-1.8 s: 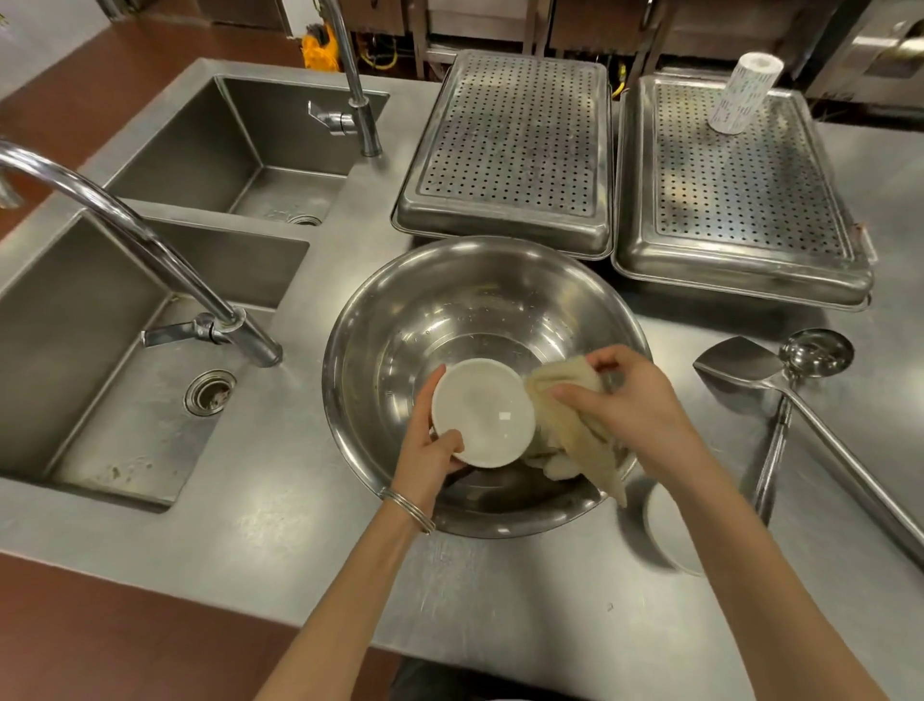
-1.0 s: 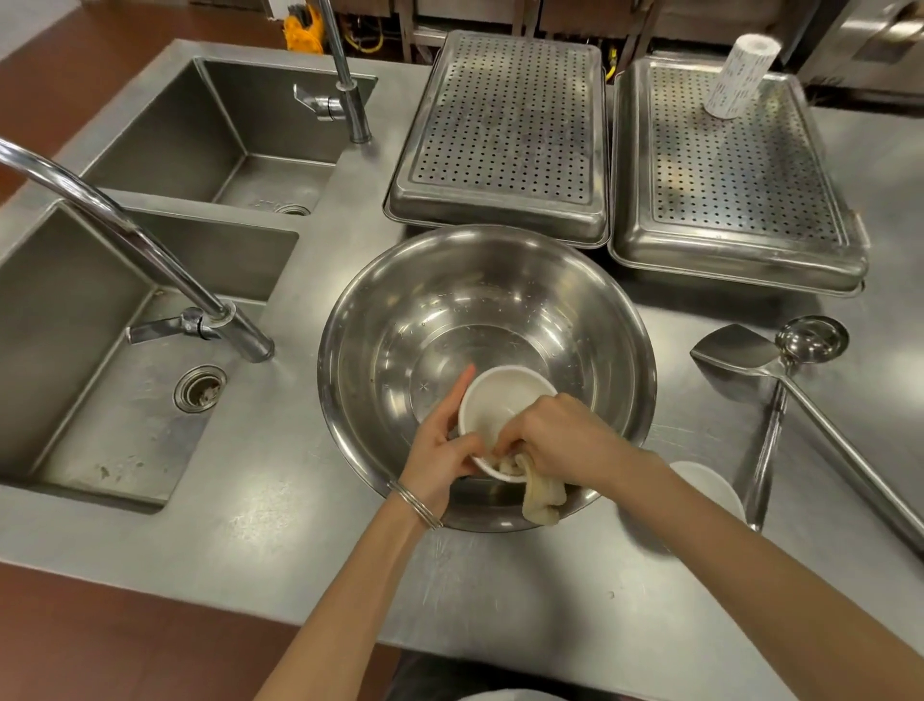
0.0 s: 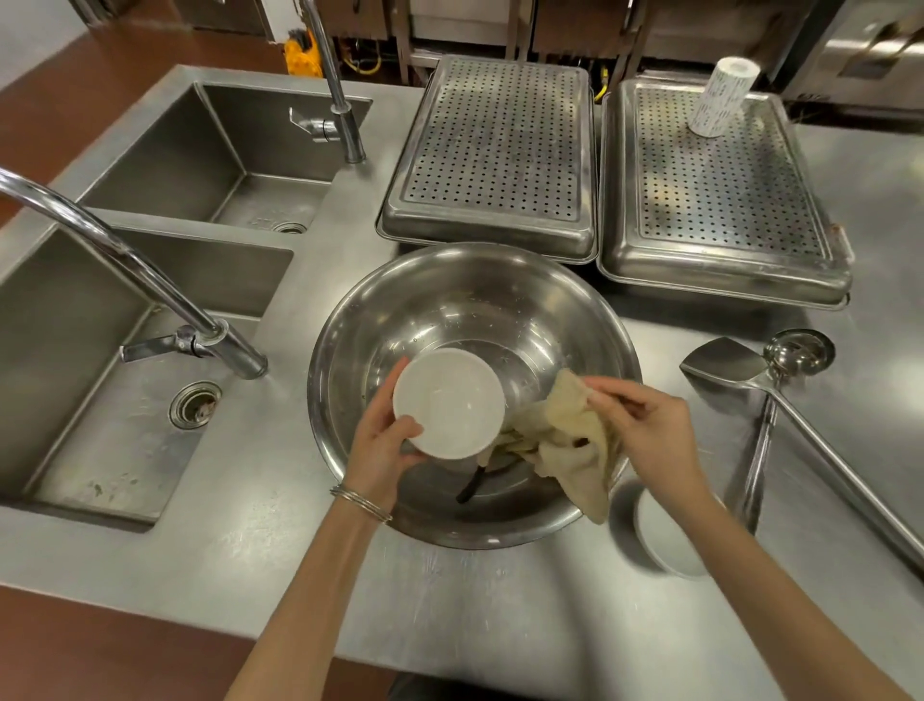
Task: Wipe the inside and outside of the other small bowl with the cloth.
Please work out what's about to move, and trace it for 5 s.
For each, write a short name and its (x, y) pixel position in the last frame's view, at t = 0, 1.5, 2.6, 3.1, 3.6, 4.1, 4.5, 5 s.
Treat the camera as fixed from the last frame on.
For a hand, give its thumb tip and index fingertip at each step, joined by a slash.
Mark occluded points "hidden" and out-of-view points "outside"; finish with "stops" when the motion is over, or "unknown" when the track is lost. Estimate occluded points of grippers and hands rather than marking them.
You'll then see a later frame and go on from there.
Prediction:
small white bowl: (449, 403) (498, 413) (509, 433) (494, 409) (510, 426) (512, 442) (517, 435) (522, 426)
beige cloth: (563, 441) (542, 434) (566, 441) (520, 411) (552, 428) (550, 424) (544, 410) (561, 443)
left hand: (425, 427)/(414, 363) (492, 420)/(491, 413) (507, 418)/(517, 393) (514, 424)/(506, 394) (504, 450)/(502, 415) (515, 420)/(522, 406) (516, 429)/(524, 410) (522, 412)/(528, 385)
right hand: (589, 395)/(581, 377) (544, 409)/(544, 383) (541, 393)/(543, 369) (509, 405)/(498, 376) (545, 355)/(526, 371) (525, 381)/(521, 383) (546, 376)/(532, 358) (565, 366)/(551, 353)

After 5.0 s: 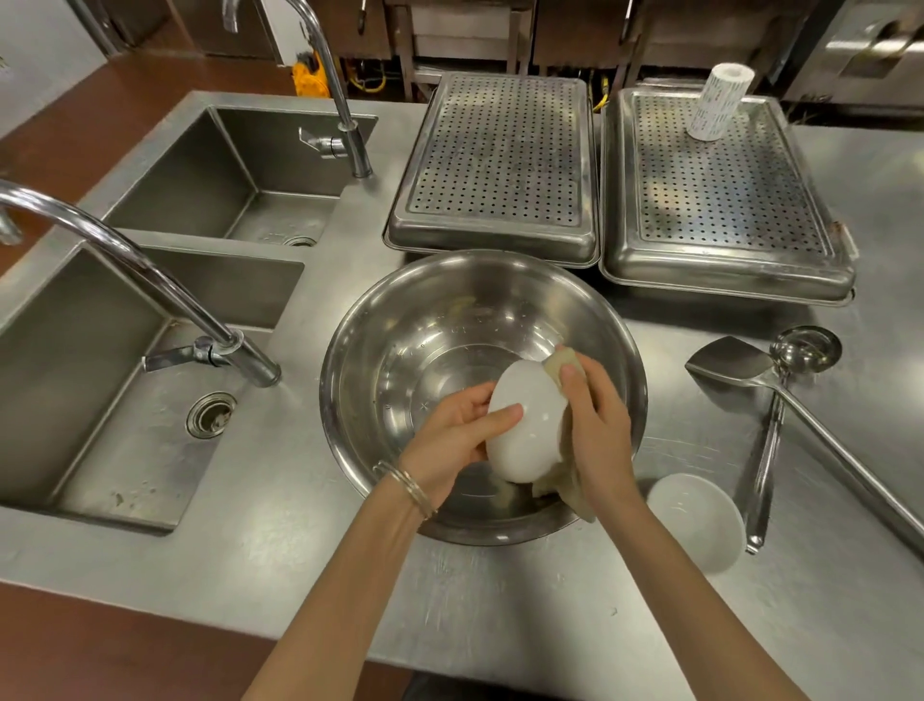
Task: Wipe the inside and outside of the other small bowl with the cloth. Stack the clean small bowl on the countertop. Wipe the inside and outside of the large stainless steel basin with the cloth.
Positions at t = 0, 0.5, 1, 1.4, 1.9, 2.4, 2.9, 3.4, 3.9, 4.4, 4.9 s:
small white bowl: (525, 422) (494, 396) (509, 390) (680, 460) (729, 526) (699, 520) (699, 512) stops
beige cloth: (566, 441) (540, 459) (535, 450) (535, 450) (535, 450) (535, 450) (535, 450) (504, 466) (469, 414) (436, 353) (489, 344)
left hand: (525, 408)/(531, 383) (471, 397)/(474, 371) (502, 414)/(505, 394) (656, 492)/(668, 480) (616, 522)/(614, 447) (608, 516)/(617, 447) (504, 477)/(495, 436) (368, 421)/(371, 389) (355, 403)/(329, 340) (352, 396)/(334, 336) (350, 393)/(337, 334)
right hand: (566, 364)/(552, 352) (558, 418)/(556, 393) (585, 388)/(576, 371) (726, 470)/(712, 450) (773, 538)/(763, 501) (740, 514)/(725, 480) (638, 444)/(628, 415) (497, 452)/(495, 440) (469, 431)/(464, 391) (410, 379)/(416, 340) (457, 370)/(469, 325)

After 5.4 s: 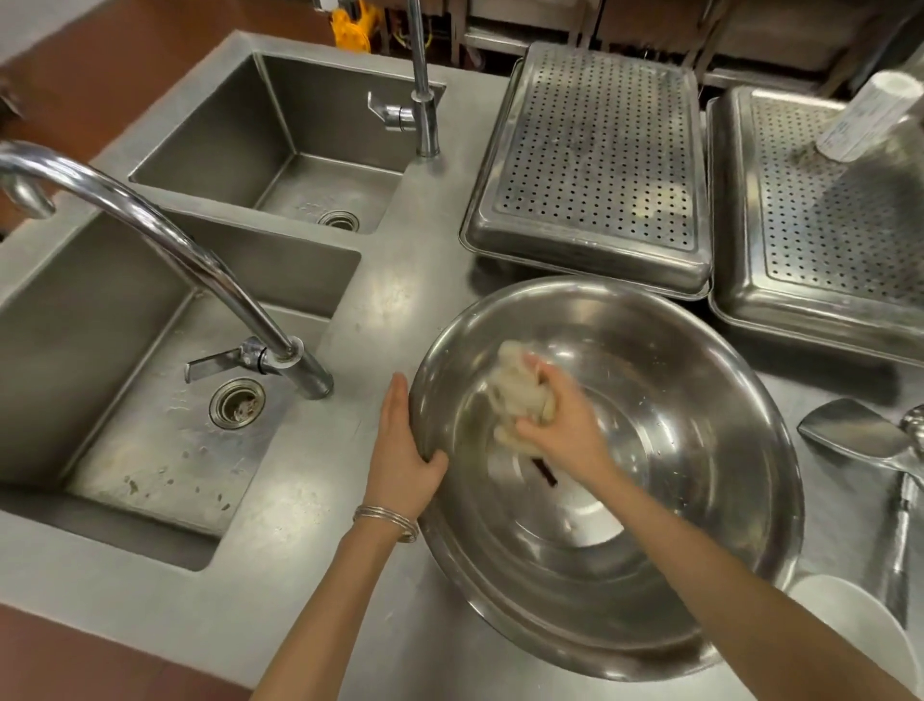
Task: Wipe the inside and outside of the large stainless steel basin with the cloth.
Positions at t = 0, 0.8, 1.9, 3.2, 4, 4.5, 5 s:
beige cloth: (520, 397) (504, 306) (512, 497) (521, 552) (591, 621) (733, 563) (742, 514)
large stainless steel basin: (605, 474) (608, 465) (596, 456) (599, 462) (589, 465) stops
left hand: (440, 445)/(402, 373) (440, 451)/(411, 379) (436, 432)/(407, 368) (427, 436)/(409, 373) (522, 602)/(520, 589) (489, 564)/(478, 569) (532, 644)/(510, 599)
right hand: (513, 422)/(517, 356) (483, 302)/(512, 275) (516, 500)/(489, 465) (516, 581)/(487, 516) (579, 662)/(565, 604) (729, 605)/(723, 556) (755, 562)/(750, 530)

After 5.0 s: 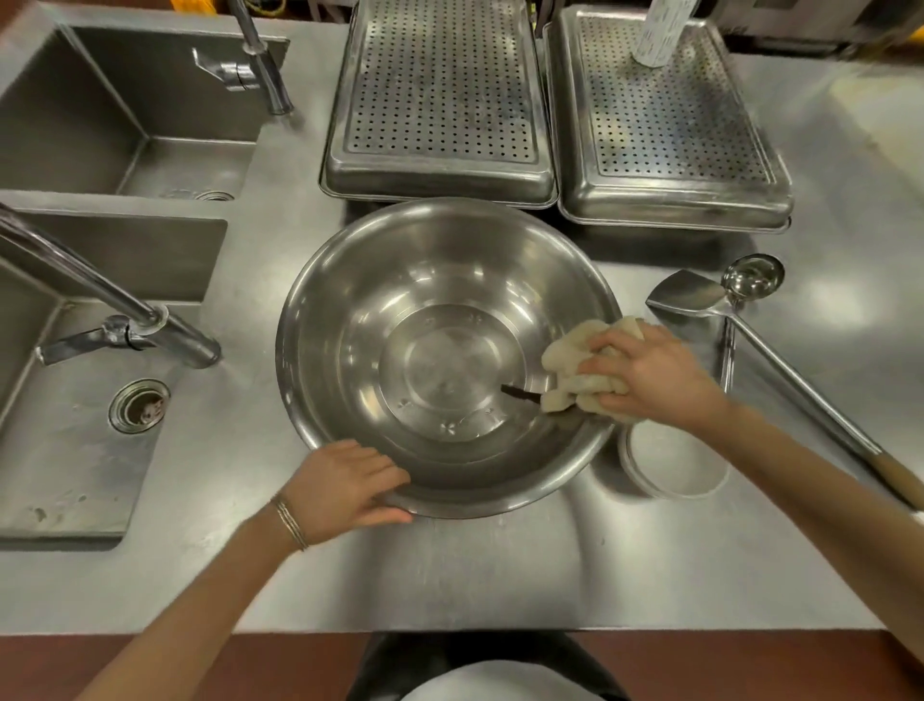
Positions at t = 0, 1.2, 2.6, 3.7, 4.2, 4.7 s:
beige cloth: (589, 369) (481, 330) (519, 427) (626, 403) (573, 453) (559, 442)
large stainless steel basin: (452, 357) (456, 351) (454, 351) (443, 352) (402, 365) (398, 370)
left hand: (419, 504)/(404, 481) (403, 495)/(392, 470) (401, 491)/(380, 464) (419, 497)/(390, 478) (361, 513)/(345, 491) (264, 404)/(214, 342)
right hand: (594, 398)/(592, 376) (457, 340)/(450, 323) (479, 437)/(479, 423) (616, 411)/(616, 378) (572, 430)/(572, 391) (518, 352)/(560, 305)

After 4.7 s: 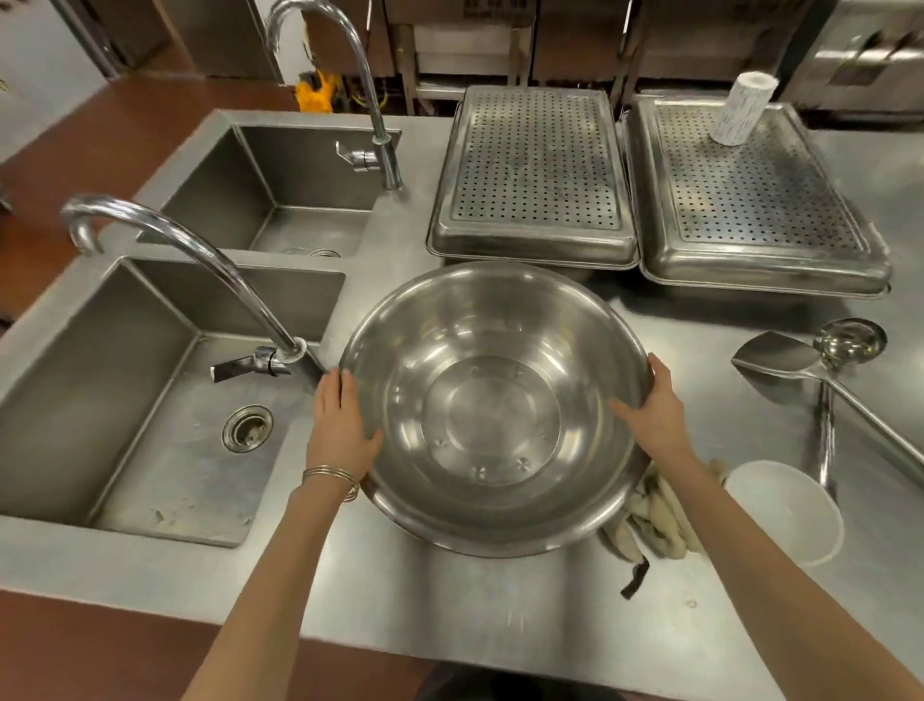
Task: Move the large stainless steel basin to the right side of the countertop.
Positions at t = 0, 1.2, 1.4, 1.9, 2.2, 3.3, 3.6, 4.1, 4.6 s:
large stainless steel basin: (495, 408) (752, 473) (915, 539) outside outside outside outside stops
left hand: (377, 428)/(343, 371) (570, 401)/(561, 341) (691, 445)/(682, 381) outside/(913, 384) outside outside outside outside (837, 472)/(770, 428)
right hand: (608, 398)/(648, 357) outside outside outside outside outside outside outside outside

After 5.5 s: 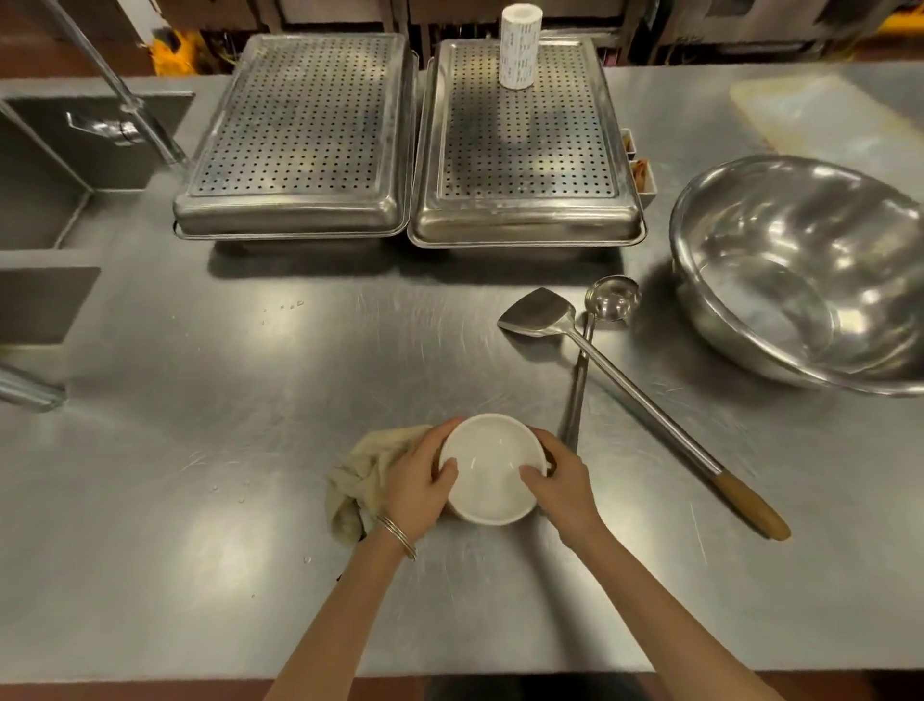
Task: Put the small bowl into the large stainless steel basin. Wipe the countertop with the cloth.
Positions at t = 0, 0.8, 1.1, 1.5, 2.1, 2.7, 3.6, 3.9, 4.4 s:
small white bowl: (492, 468) (848, 280) (818, 276) (782, 296) (791, 291) (791, 291) hidden hidden hidden
small white bowl: hidden (835, 335) (816, 318) (799, 321) (777, 325) (777, 325) hidden hidden hidden
beige cloth: (368, 480) (368, 480) (368, 480) (368, 480) (368, 480) (368, 480) (402, 471) (432, 475) (403, 473)
left hand: (457, 457)/(460, 418) (787, 282)/(800, 240) (768, 286)/(776, 252) (741, 301)/(749, 275) (788, 266)/(774, 227) (503, 507)/(493, 455) (235, 575)/(236, 531) (218, 570)/(231, 528) (220, 575)/(233, 526)
right hand: (523, 471)/(515, 429) (881, 279)/(884, 239) (849, 278)/(842, 243) (803, 298)/(796, 272) (868, 272)/(873, 233) (629, 469)/(630, 420) (317, 520)/(327, 462) (348, 504)/(381, 470) (323, 492)/(345, 466)

